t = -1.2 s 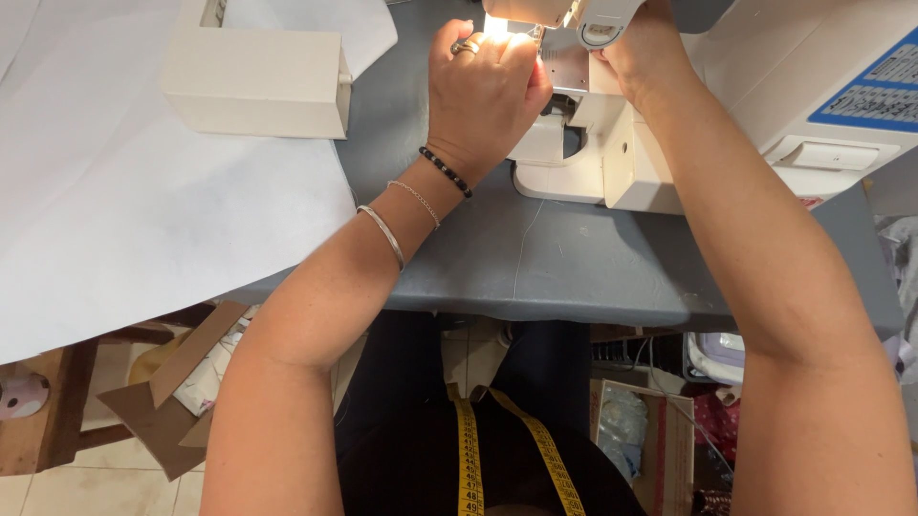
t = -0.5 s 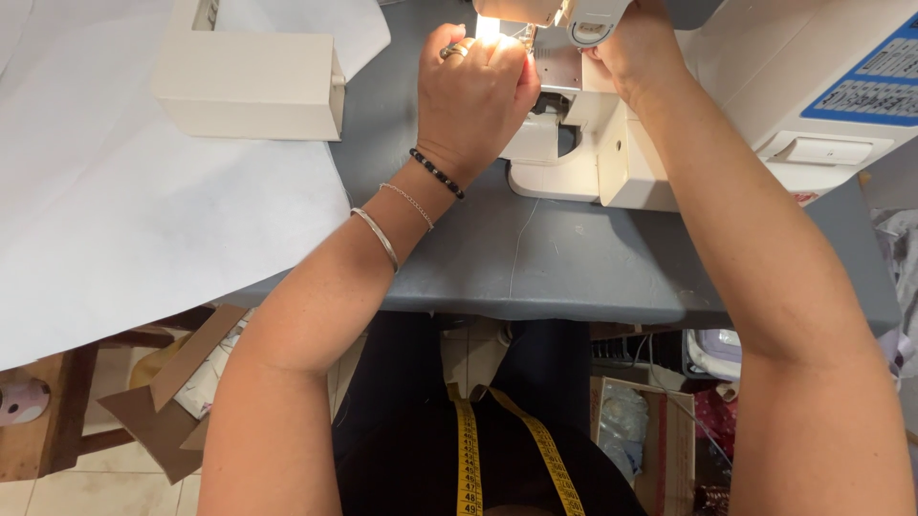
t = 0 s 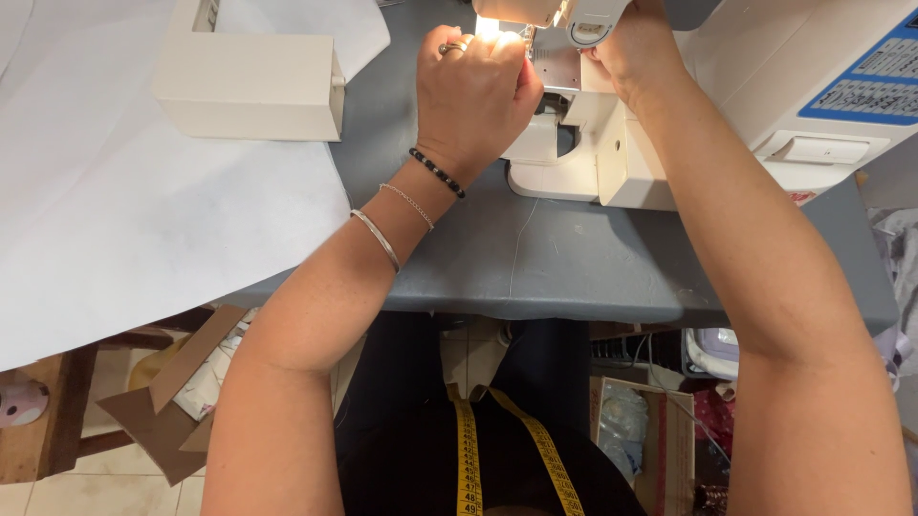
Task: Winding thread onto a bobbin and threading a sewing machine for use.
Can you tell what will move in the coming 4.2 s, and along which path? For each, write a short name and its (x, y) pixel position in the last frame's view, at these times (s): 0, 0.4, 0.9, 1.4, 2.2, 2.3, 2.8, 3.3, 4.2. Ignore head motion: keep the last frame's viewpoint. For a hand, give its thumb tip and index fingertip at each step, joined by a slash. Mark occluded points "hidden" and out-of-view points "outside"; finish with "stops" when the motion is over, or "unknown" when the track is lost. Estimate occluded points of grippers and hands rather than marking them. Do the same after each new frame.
white sewing thread: (529, 44) (528, 42) (529, 44) (532, 41) (530, 42) (527, 35) (522, 47) (516, 55) (547, 38)
left hand: (510, 58)/(501, 86) (508, 55)/(501, 84) (515, 53)/(504, 86) (524, 45)/(508, 78) (530, 82)/(511, 53) (516, 78)/(483, 57) (495, 63)/(498, 61) (499, 44)/(500, 51) (499, 52)/(501, 56)
right hand: (589, 14)/(586, 4) (590, 17)/(589, 9) (583, 25)/(587, 15) (589, 39)/(599, 29) (547, 60)/(563, 58) (553, 40)/(561, 44) (539, 59)/(554, 37) (529, 60)/(531, 46) outside

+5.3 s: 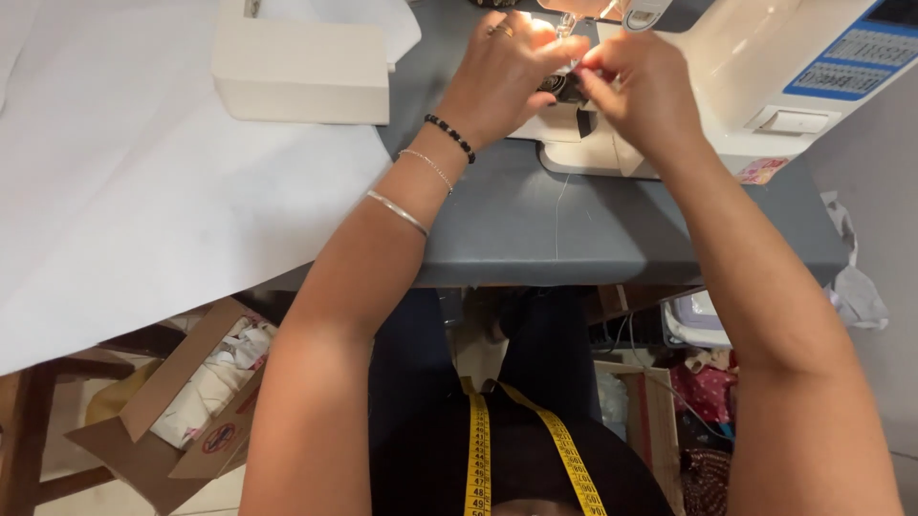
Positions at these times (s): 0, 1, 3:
left hand: (550, 104)/(574, 52) outside outside
right hand: (580, 69)/(590, 84) (722, 181)/(707, 153) outside

